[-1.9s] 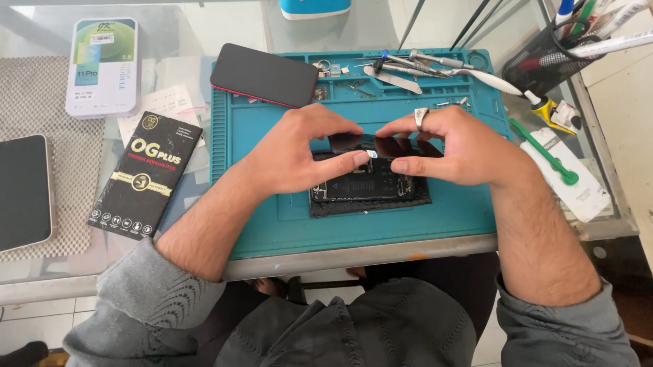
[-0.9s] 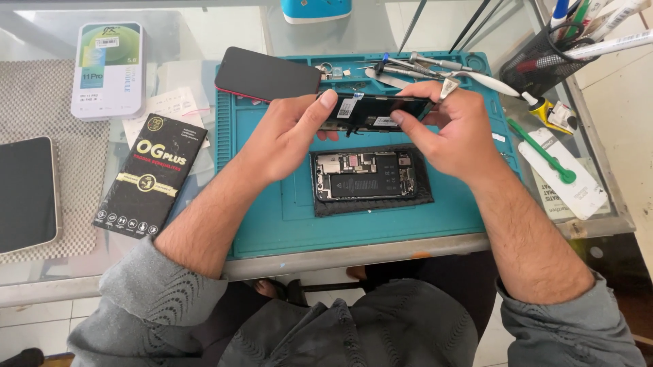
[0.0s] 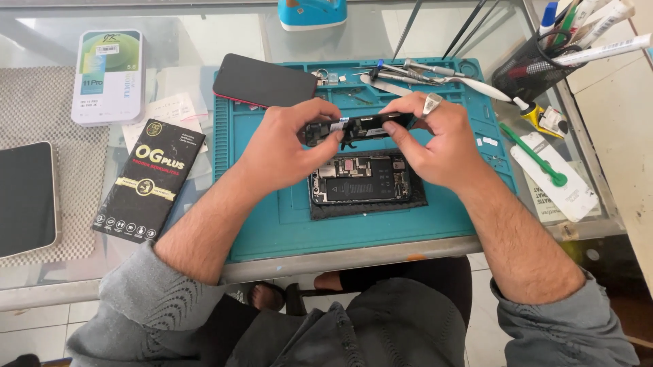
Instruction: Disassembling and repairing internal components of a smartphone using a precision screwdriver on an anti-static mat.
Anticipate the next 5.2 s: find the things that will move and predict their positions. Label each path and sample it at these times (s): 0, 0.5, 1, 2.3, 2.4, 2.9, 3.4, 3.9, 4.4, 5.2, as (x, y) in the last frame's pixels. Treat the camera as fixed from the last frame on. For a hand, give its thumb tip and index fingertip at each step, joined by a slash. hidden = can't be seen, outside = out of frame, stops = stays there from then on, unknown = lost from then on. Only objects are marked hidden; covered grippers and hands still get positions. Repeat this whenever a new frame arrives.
black phone display assembly: (359, 127) (365, 122) (361, 119) (365, 131) (365, 130) (364, 130) (365, 141) (364, 148) stops
left hand: (336, 134)/(341, 119) (340, 131)/(346, 115) (336, 125)/(340, 109) (337, 143)/(351, 123) (336, 142)/(350, 124) (335, 140)/(351, 124) (343, 148)/(358, 132) (338, 155)/(354, 142) (339, 158)/(357, 147) (338, 160)/(357, 148)
right hand: (386, 121)/(384, 112) (417, 121)/(445, 85) (399, 204)/(396, 154) (363, 165)/(354, 151) (362, 164)/(355, 154) (366, 164)/(360, 159) (369, 162)/(362, 159) (369, 167)/(359, 161) (366, 170)/(354, 161) (368, 180)/(355, 170)

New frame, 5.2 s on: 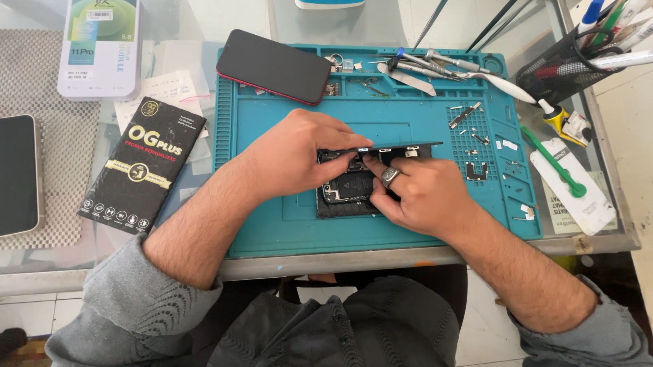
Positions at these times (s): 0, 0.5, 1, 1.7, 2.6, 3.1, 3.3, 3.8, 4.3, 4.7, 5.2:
right hand: (381, 179)/(368, 167) (375, 176)/(367, 160) (378, 174)/(367, 162) (376, 177)/(369, 164) (369, 179)/(373, 174) (375, 163)/(368, 164) (370, 164)/(375, 174) (371, 162)/(372, 172) (375, 164)/(354, 160) (376, 168)/(356, 165) (373, 174)/(361, 162)

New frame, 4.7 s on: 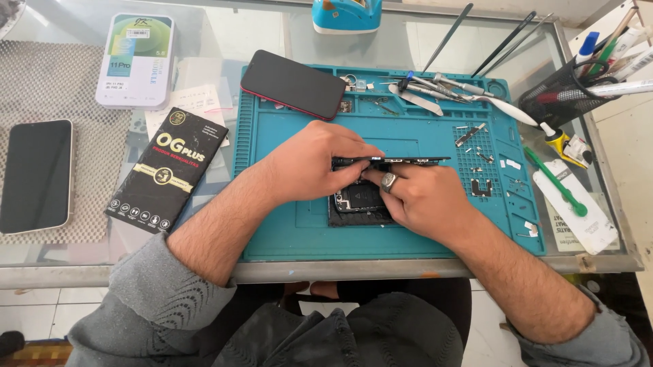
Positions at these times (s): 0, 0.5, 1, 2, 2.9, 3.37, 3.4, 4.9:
right hand: (386, 180)/(367, 177) (383, 186)/(371, 175) (383, 180)/(377, 179) (379, 184)/(376, 178) (372, 192)/(368, 186) (376, 184)/(370, 179) (378, 183)/(371, 177) (372, 181)/(383, 188)

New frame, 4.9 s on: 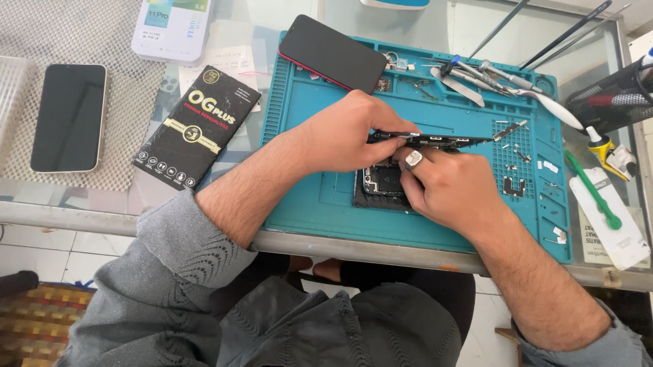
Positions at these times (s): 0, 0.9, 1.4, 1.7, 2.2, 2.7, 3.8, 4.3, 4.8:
right hand: (405, 164)/(415, 173) (403, 163)/(409, 161) (404, 171)/(408, 172) (400, 169)/(404, 169) (416, 154)/(410, 153) (416, 148)/(414, 156) (416, 154)/(414, 159) (416, 154)/(410, 156) (411, 157)/(423, 173)

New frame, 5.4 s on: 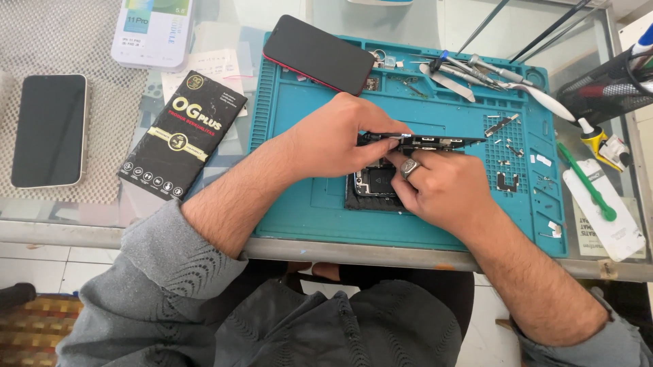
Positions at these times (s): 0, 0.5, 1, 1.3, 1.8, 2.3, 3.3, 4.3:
right hand: (401, 161)/(413, 178) (403, 158)/(397, 157) (402, 151)/(408, 163) (409, 157)/(411, 167) (398, 169)/(404, 172) (396, 174)/(402, 171) (440, 166)/(421, 159) (402, 177)/(394, 162)

